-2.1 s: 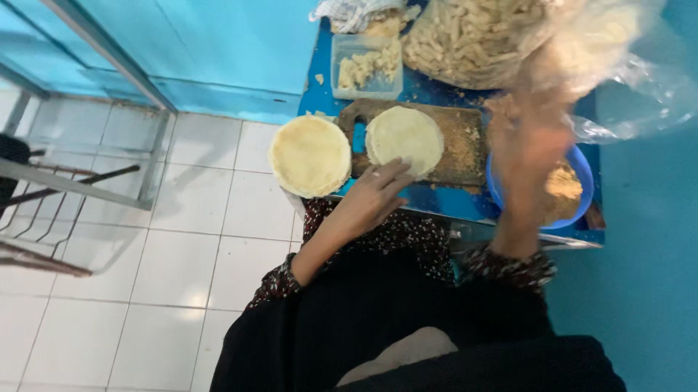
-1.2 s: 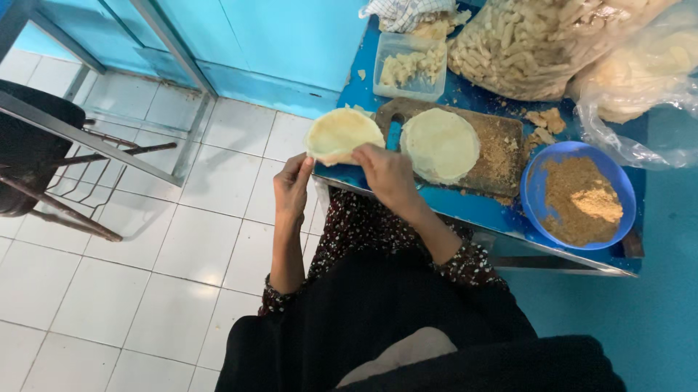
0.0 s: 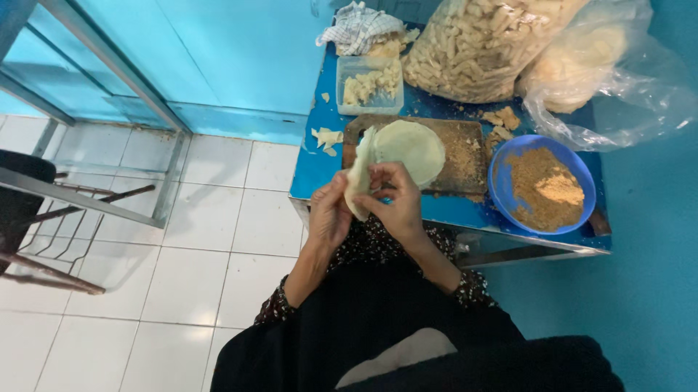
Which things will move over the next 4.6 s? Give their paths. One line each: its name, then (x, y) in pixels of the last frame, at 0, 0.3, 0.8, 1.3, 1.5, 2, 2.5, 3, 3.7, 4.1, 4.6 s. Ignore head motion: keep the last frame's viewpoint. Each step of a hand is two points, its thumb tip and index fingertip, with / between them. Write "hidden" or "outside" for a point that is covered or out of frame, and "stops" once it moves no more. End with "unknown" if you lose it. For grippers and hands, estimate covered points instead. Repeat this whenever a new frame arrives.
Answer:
stack of round pastry wrappers: (360, 174) (364, 171) (357, 176) (366, 177) (369, 179) (356, 187) (366, 181) (353, 187) (346, 177) (344, 178) (356, 174)
left hand: (342, 179)/(354, 176) (353, 188)/(357, 180) (354, 189)/(358, 187) (361, 196)/(366, 193) (364, 201)/(364, 195) (346, 191)/(349, 187) (362, 202)/(358, 186) (336, 187)/(340, 182) (329, 176)/(334, 168) (326, 178)/(331, 170) (350, 189)/(354, 185)
right hand: (357, 197)/(372, 169) (369, 188)/(372, 171) (369, 188)/(371, 173) (381, 186)/(381, 178) (380, 185)/(382, 180) (380, 184)/(374, 186) (368, 197)/(373, 193) (490, 144)/(510, 123) (560, 60)/(601, 41) (552, 38)/(616, 11) (350, 206)/(369, 175)

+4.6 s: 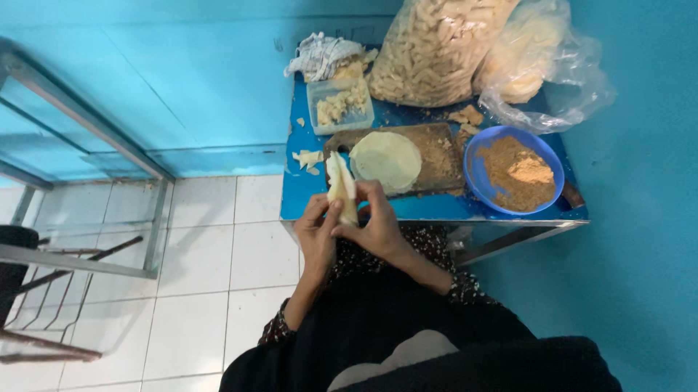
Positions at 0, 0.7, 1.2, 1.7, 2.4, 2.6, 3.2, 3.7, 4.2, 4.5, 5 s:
stack of round pastry wrappers: (341, 188) (353, 198) (318, 197) (314, 196) (308, 195) stops
single thin round pastry wrapper: hidden hidden (453, 171) (384, 161) stops
left hand: (338, 204)/(341, 199) (356, 211)/(339, 188) (288, 194)/(298, 184) (302, 191)/(281, 172) (368, 185)/(367, 180) (372, 182)/(369, 174) (369, 187)/(373, 169) (393, 205)/(379, 174) stops
right hand: (340, 220)/(354, 188) (358, 196)/(355, 184) (467, 158)/(456, 149) (390, 176)/(382, 168) (392, 183)/(390, 175) (391, 171)/(393, 166) (417, 174)/(414, 160) (507, 124)/(516, 103) (467, 76)/(497, 63) (462, 84)/(500, 72) (458, 93)/(497, 80)

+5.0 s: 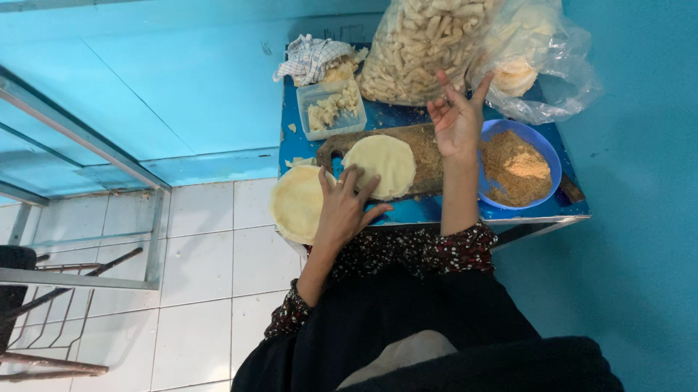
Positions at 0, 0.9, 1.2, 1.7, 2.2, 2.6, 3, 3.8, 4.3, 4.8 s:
stack of round pastry wrappers: (303, 204) (303, 204) (303, 204) (309, 202) (302, 196) (321, 203) (337, 201) (342, 210) (340, 223) (338, 232)
left hand: (390, 208)/(375, 178) (352, 201)/(349, 188) (381, 193)/(378, 185) (323, 206)/(314, 188) (264, 231)/(286, 213) (288, 221)/(309, 202) (342, 225)/(329, 191) (336, 223)/(330, 194) (329, 223)/(322, 203) (319, 223)/(323, 214)
right hand: (451, 90)/(491, 74) (397, 190)/(389, 159) (397, 181)/(391, 158) (363, 207)/(361, 188) (322, 212)/(317, 203) (334, 249)/(330, 215) (344, 225)/(343, 201) (355, 211)/(350, 200) (359, 212)/(359, 197) (371, 215)/(364, 202)

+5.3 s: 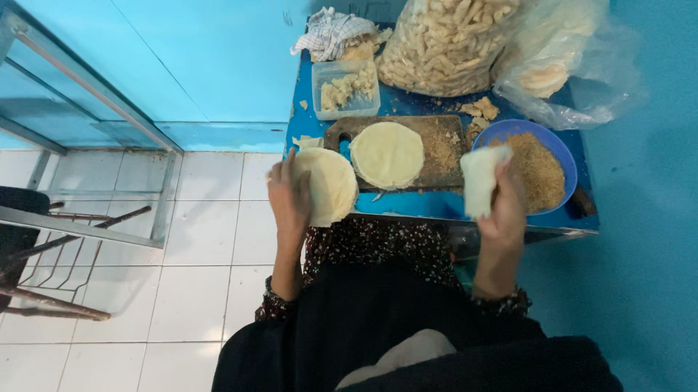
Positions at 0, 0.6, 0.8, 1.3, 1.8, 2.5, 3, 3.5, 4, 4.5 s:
stack of round pastry wrappers: (322, 186) (312, 186) (312, 186) (312, 186) (317, 187) (330, 175) (342, 179) (345, 191) (347, 182) (349, 183)
single thin round pastry wrapper: (482, 180) (386, 147) (386, 149) stops
left hand: (308, 173)/(294, 151) (362, 168)/(370, 158) (364, 174)/(371, 167) (371, 186)/(380, 173) (267, 198)/(270, 189) (291, 199)/(319, 180) (345, 214)/(332, 181) (345, 214)/(348, 203) (349, 206)/(353, 191) (350, 204)/(353, 191)
right hand: (506, 163)/(488, 154) (395, 172)/(393, 168) (405, 175)/(400, 170) (418, 179)/(414, 175) (335, 222)/(329, 207) (333, 222)/(334, 204) (351, 208)/(353, 202) (358, 211)/(360, 206) (358, 206)/(361, 202) (367, 203)/(368, 200)

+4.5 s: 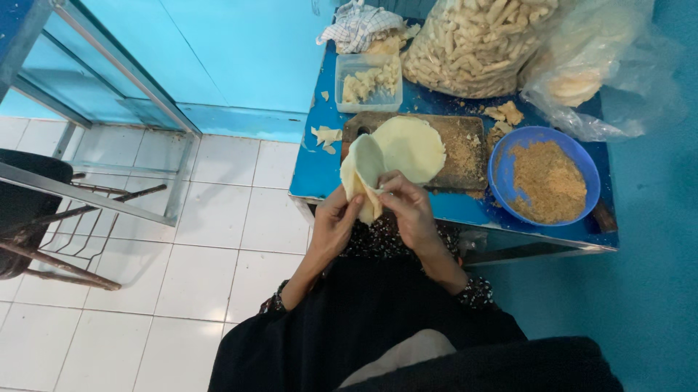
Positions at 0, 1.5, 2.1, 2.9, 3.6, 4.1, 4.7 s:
stack of round pastry wrappers: (363, 177) (381, 178) (356, 181) (364, 213) (335, 175) (323, 174) (323, 174)
single thin round pastry wrapper: hidden hidden hidden hidden (449, 201) (405, 174) (412, 149)
left hand: (363, 198)/(366, 185) (332, 191)/(329, 171) (332, 189)/(347, 173) (336, 194)/(359, 192) (332, 160)/(311, 128) (390, 164)/(391, 170) (389, 150)/(396, 143)
right hand: (380, 199)/(381, 195) (405, 175)/(398, 151) (372, 182)/(380, 163) (354, 236)/(352, 231) (441, 187)/(445, 171) (430, 170)/(431, 160) (443, 150)/(445, 144)

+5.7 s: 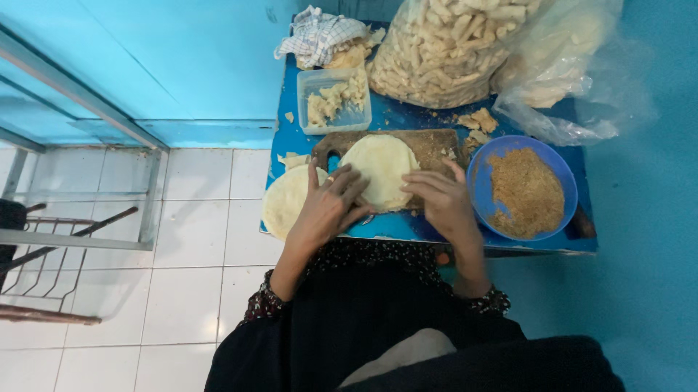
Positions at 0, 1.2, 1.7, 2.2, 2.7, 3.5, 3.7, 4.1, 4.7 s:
clear plastic bag of wrappers: (569, 74) (575, 54) (577, 57) (583, 54) (580, 54) (580, 53) (581, 52) (587, 55) (598, 83)
folded bunch of pastry wrappers: hidden hidden hidden hidden hidden hidden hidden (596, 36) (616, 127)
left hand: (370, 208)/(367, 179) (380, 202)/(364, 180) (380, 201)/(364, 179) (380, 200)/(364, 178) (381, 199)/(364, 179) (379, 199)/(364, 178) (379, 199)/(363, 178) stops
right hand: (423, 187)/(406, 187) (583, 25)/(591, 28) (567, 43)/(577, 44) (563, 38)/(575, 41) (566, 43)/(579, 47) (582, 16)/(595, 26) (544, 40)/(560, 45) (574, 48)/(589, 58) (601, 144)/(619, 137)

